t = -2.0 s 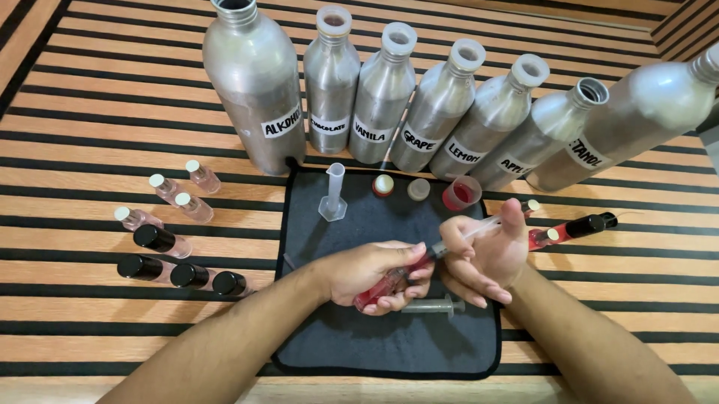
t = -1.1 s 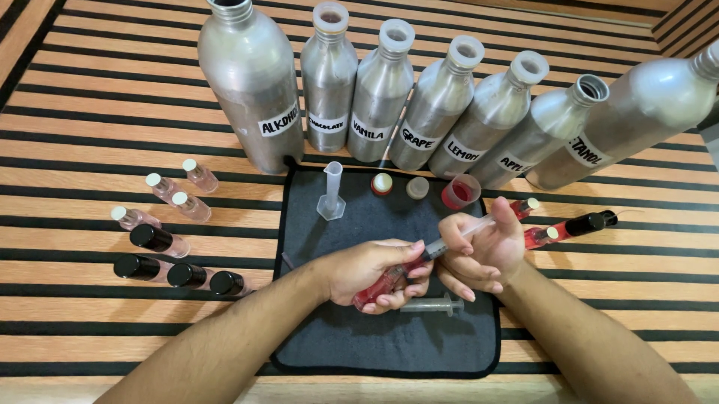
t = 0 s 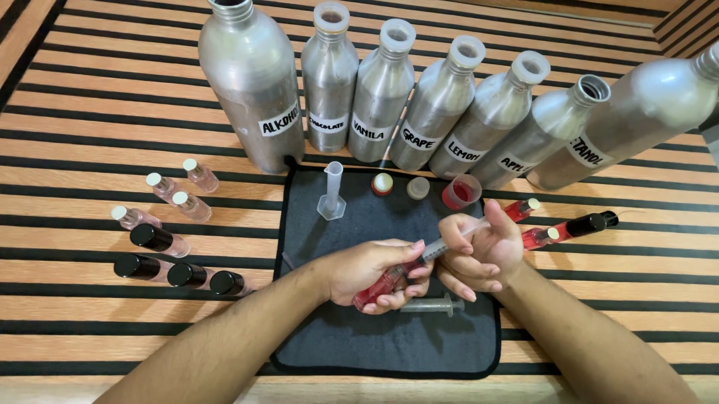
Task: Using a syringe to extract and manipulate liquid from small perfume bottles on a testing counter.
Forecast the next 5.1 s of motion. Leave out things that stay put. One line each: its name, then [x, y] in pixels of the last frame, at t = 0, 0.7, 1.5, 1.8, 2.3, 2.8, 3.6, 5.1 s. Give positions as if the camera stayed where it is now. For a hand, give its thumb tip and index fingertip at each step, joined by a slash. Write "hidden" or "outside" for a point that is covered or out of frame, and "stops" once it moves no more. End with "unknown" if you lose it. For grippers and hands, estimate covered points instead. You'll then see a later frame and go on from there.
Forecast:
clear syringe with green-hub needle: [440, 246] [438, 247] [437, 248] [436, 250] [433, 251] [438, 234] stops
left hand: [426, 242]/[417, 272] [425, 243]/[416, 275] [426, 244]/[420, 274] [426, 245]/[419, 276] [425, 246]/[418, 276] [424, 247]/[411, 263] [413, 243]/[407, 239] [414, 242]/[406, 239]
right hand: [498, 199]/[472, 249] [492, 201]/[472, 248] [481, 204]/[471, 247] [477, 206]/[471, 250] [477, 207]/[466, 253] [467, 224]/[462, 201] [454, 204]/[463, 255] [459, 195]/[468, 246]

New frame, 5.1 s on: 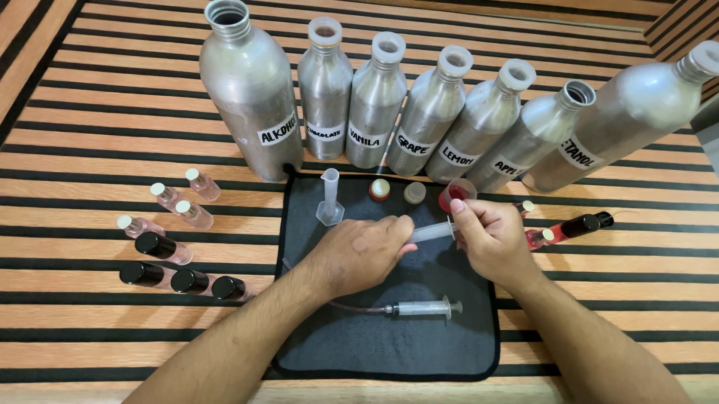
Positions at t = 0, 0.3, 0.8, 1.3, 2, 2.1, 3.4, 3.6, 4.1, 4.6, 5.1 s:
right hand: [455, 195]/[465, 245] [456, 195]/[467, 244] [459, 194]/[468, 243] [460, 193]/[469, 242] [463, 193]/[471, 240] [463, 193]/[473, 240] [466, 191]/[474, 238] [467, 189]/[476, 238] [470, 190]/[478, 236] stops

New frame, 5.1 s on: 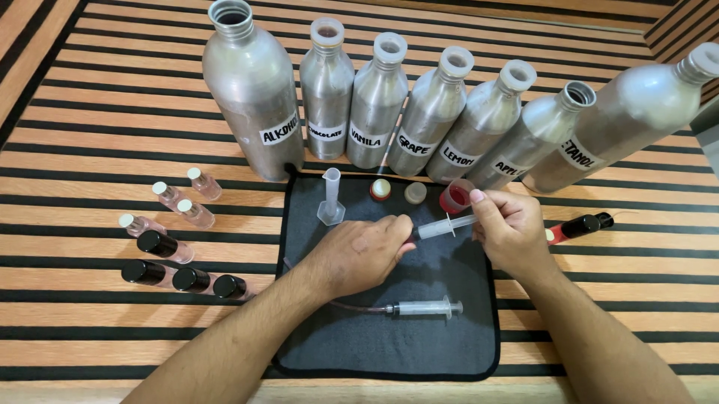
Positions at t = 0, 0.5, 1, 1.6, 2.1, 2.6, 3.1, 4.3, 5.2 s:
clear syringe with green-hub needle: [434, 229] [434, 229] [434, 228] [437, 234] [432, 237] [430, 239] [428, 240] stops
right hand: [475, 188]/[481, 234] [476, 187]/[481, 234] [478, 187]/[486, 231] [504, 197]/[424, 235] [507, 207]/[452, 240] [499, 208]/[454, 244] [493, 209]/[454, 244] [470, 212]/[455, 247] [462, 219]/[454, 254]

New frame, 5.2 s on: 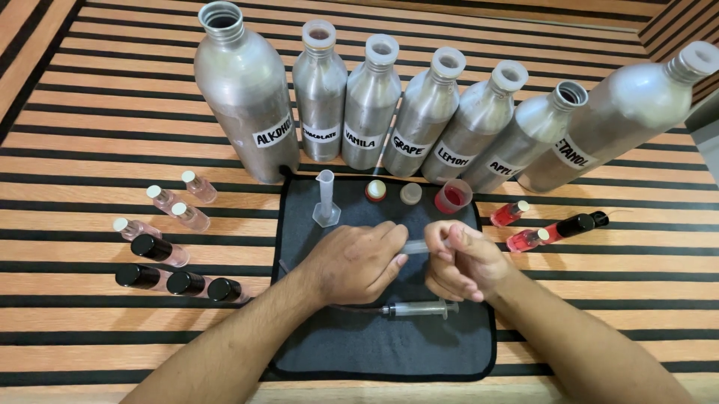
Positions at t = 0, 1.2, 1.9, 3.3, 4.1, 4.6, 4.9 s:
clear syringe with green-hub needle: [419, 246] [419, 238] [418, 234] [421, 230] stops
left hand: [404, 251]/[397, 252] [413, 238]/[429, 250] [408, 231]/[420, 256] stops
right hand: [456, 220]/[449, 255] [442, 209]/[429, 208] [439, 200]/[430, 208] [446, 192]/[434, 204] [451, 193]/[441, 201] stops

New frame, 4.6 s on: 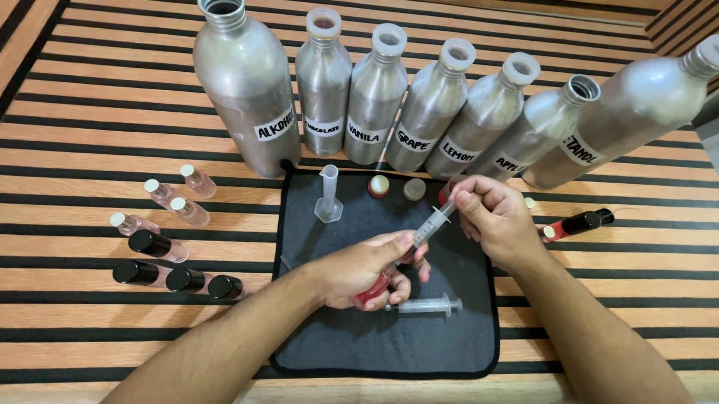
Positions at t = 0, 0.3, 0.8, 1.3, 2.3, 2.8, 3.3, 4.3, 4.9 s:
clear syringe with green-hub needle: [428, 228] [429, 228] [429, 228] [431, 228] [431, 228] [430, 232] [439, 247] [434, 257] [431, 260]
left hand: [413, 232]/[421, 257] [413, 231]/[422, 258] [413, 232]/[421, 258] [413, 232]/[422, 259] [414, 234]/[422, 260] [412, 237]/[420, 261] [417, 250]/[419, 276] [419, 255]/[424, 281] [417, 255]/[438, 251]
right hand: [459, 190]/[449, 198] [460, 188]/[451, 198] [464, 187]/[454, 195] [464, 185]/[455, 195] [470, 183]/[459, 193] [471, 189]/[459, 196] [515, 198]/[428, 254] [502, 217]/[464, 261] [496, 216]/[465, 261]

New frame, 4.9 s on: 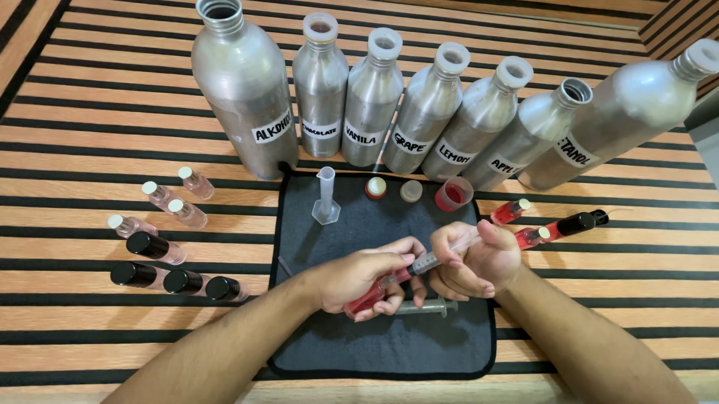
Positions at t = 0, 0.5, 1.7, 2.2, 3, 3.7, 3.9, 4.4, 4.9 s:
small glass perfume bottle with red liquid: [367, 297] [367, 298] [366, 301] [365, 302] [369, 296] [369, 243] [369, 245] [363, 250] [363, 250]
clear syringe with green-hub needle: [427, 261] [424, 264] [420, 270] [418, 273] [468, 254] [455, 235] [441, 227] [421, 241] [423, 244]
left hand: [414, 257]/[435, 253] [393, 227]/[435, 258] [396, 231]/[438, 267] [396, 233]/[435, 271] [379, 226]/[424, 233] [364, 245]/[387, 221] [364, 248]/[389, 228] [380, 320]/[362, 316] [387, 326]/[387, 312]
right hand: [491, 218]/[461, 263] [485, 218]/[460, 262] [473, 227]/[459, 267] [469, 236]/[460, 273] [551, 203]/[524, 255] [461, 283]/[477, 299] [438, 269]/[458, 278] [432, 269]/[413, 209] [422, 269]/[433, 234]

